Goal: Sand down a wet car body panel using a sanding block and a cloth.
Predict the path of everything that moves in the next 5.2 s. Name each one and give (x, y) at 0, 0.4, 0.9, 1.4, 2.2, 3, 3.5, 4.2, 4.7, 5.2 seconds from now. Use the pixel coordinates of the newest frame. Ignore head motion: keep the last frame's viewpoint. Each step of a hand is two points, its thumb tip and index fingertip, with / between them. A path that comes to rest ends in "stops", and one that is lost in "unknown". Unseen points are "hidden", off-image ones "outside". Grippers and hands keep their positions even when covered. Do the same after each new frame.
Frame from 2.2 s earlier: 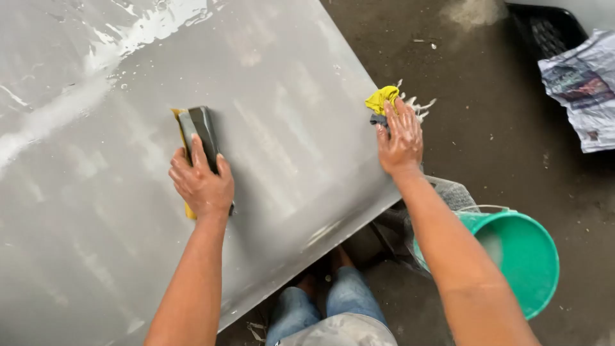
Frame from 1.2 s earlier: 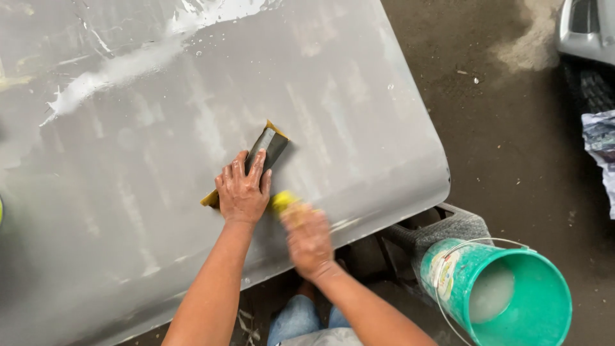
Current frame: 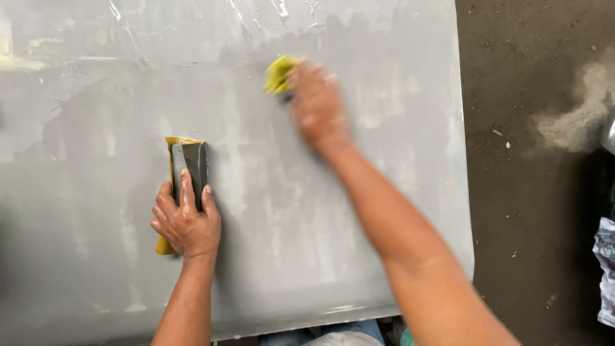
sanding block wrapped in sandpaper: (184, 195) (181, 195) (177, 188) (182, 193) (182, 197) (184, 196) (186, 200) (183, 201) (176, 215) (169, 226)
yellow and dark grey cloth: (285, 80) (402, 57) (217, 87) (271, 91) (365, 101) (351, 113) (373, 106) (186, 87) (267, 47) (76, 95)
left hand: (207, 190)/(186, 174) (204, 191)/(181, 174) (199, 187)/(177, 169) (204, 189)/(181, 173) (203, 191)/(180, 175) (207, 193)/(185, 176) (207, 197)/(185, 179) (205, 199)/(182, 181) (200, 221)/(179, 196) (193, 231)/(172, 206)
right hand: (297, 100)/(294, 71) (385, 79)/(410, 54) (183, 97)/(157, 70) (230, 102)/(232, 64) (328, 100)/(336, 65) (143, 92)/(136, 60) (373, 131)/(386, 98) (223, 100)/(212, 75) (290, 80)/(290, 54) (140, 111)/(121, 84)

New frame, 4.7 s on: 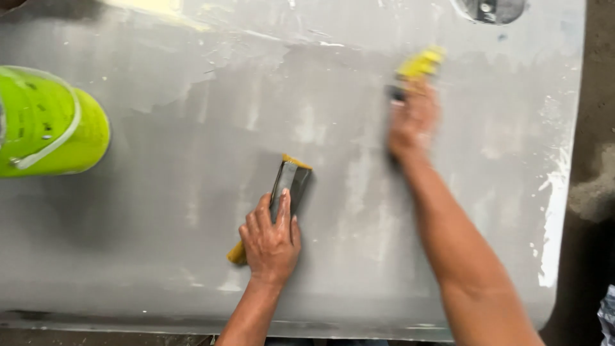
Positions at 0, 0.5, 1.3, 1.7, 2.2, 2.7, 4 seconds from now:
sanding block wrapped in sandpaper: (276, 210) (266, 219) (259, 225) (255, 225) (247, 233) (236, 248) (200, 243)
yellow and dark grey cloth: (415, 75) (243, 72) (303, 146) (544, 241) (295, 296) (534, 313) (228, 285)
left hand: (294, 221)/(286, 192) (286, 229)/(278, 200) (279, 230)/(267, 202) (277, 230)/(266, 202) (265, 239)/(257, 212) (254, 250)/(245, 226) (224, 246)/(213, 220)
right hand: (399, 106)/(413, 84) (264, 98)/(256, 68) (305, 176)/(303, 148) (505, 248)/(535, 236) (301, 317)/(285, 299) (496, 307)/(514, 305) (221, 320)/(205, 301)

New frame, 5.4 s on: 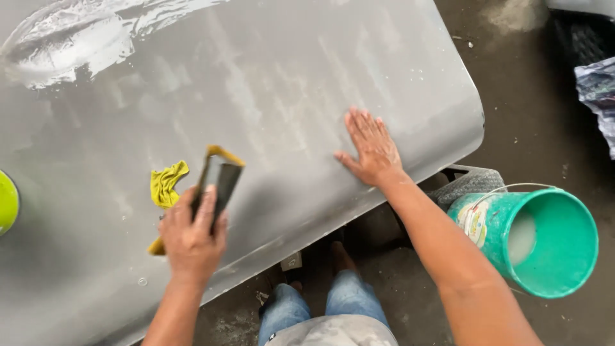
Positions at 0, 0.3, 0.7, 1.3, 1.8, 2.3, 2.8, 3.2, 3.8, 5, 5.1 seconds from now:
sanding block wrapped in sandpaper: (202, 203) (250, 167) (253, 159) (251, 159) (248, 161) (245, 162) (252, 166) (250, 165) (246, 168) stops
left hand: (221, 214)/(206, 187) (269, 176)/(262, 149) (271, 167)/(258, 139) (270, 167)/(258, 142) (268, 168)/(257, 143) (266, 169)/(253, 143) (269, 178)/(262, 156) (270, 172)/(260, 147) (265, 173)/(253, 148) stops
right hand: (336, 157)/(345, 116) (332, 176)/(349, 135) (344, 108)/(356, 66) (299, 136)/(290, 105) (259, 87)/(247, 56) (294, 115)/(283, 89) (151, 179)/(124, 131) (173, 149)/(158, 103) (371, 111)/(406, 78) (418, 119)/(457, 101) (404, 130)/(447, 112)

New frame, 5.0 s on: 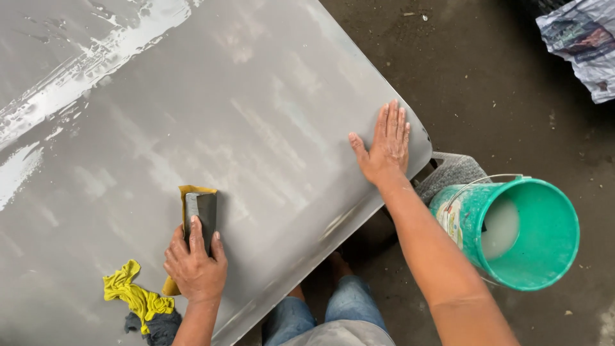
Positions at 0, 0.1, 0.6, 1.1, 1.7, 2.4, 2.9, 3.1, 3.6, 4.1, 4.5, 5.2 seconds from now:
sanding block wrapped in sandpaper: (194, 240) (195, 242) (196, 239) (194, 241) (320, 156) (345, 123) (318, 155) (366, 101) (336, 136) (325, 151) (314, 60) (324, 96)
left hand: (216, 235)/(194, 218) (217, 236)/(195, 218) (218, 234)/(195, 215) (216, 236)/(193, 217) (327, 169)/(352, 147) (350, 139)/(378, 121) (325, 168)/(351, 152) (377, 113)/(403, 93) (342, 150)/(368, 132) (332, 159)/(356, 141) (333, 69)/(342, 38) (337, 104)/(354, 75)
right hand: (352, 136)/(388, 104) (342, 151)/(381, 119) (300, 216)/(311, 175) (266, 208)/(275, 163) (389, 129)/(411, 106) (400, 132)/(419, 109) (402, 131)/(421, 109) (402, 132)/(420, 109) (401, 131)/(422, 109) (399, 133)/(420, 111) (397, 134)/(417, 111) (376, 150)/(395, 130)

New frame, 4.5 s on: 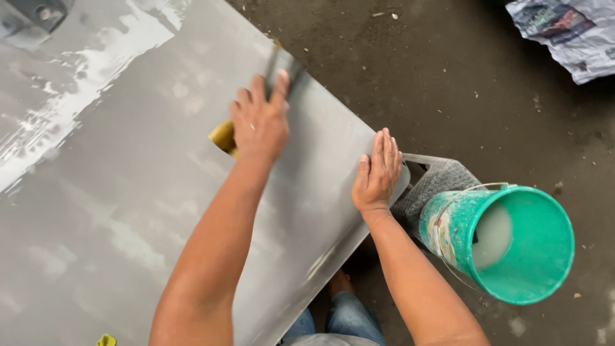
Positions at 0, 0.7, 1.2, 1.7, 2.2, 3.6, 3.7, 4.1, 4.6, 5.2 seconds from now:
sanding block wrapped in sandpaper: (259, 102) (278, 136) (255, 117) (261, 184) (208, 226) (180, 291) (181, 287) (188, 282) (267, 229) (271, 166)
yellow and dark grey cloth: (107, 340) (107, 340) (107, 340) (107, 340) (107, 340) (256, 214) (237, 239) (280, 76) (408, 137) (390, 151)
left hand: (282, 106)/(284, 74) (293, 142)/(304, 110) (274, 117)/(277, 88) (271, 192)/(290, 163) (224, 230)/(231, 200) (207, 285)/(189, 262) (208, 281)/(190, 259) (211, 277)/(196, 255) (289, 234)/(292, 209) (291, 174)/(294, 144)
right hand: (362, 159)/(380, 133) (345, 178)/(361, 154) (343, 179)/(355, 155) (342, 182)/(353, 158) (259, 278)/(259, 248) (249, 252)/(247, 226) (250, 267)/(244, 243) (276, 106)/(277, 73) (378, 159)/(397, 139) (368, 163)/(386, 142)

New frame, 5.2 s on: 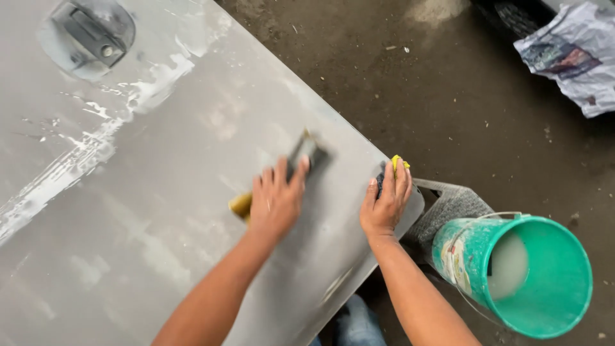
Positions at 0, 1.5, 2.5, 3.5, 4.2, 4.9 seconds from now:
sanding block wrapped in sandpaper: (282, 179) (257, 134) (271, 140) (276, 76) (273, 126) (272, 182)
yellow and dark grey cloth: (393, 171) (335, 148) (334, 150) (333, 152) (325, 158) (321, 161)
left hand: (299, 187)/(304, 160) (275, 135)/(276, 107) (290, 146)/(292, 115) (297, 82)/(298, 53) (287, 133)/(295, 98) (285, 184)/(291, 151)
right hand: (372, 181)/(390, 162) (323, 169)/(320, 151) (325, 169)/(322, 149) (326, 170)/(322, 152) (324, 173)/(322, 153) (325, 176)/(327, 157)

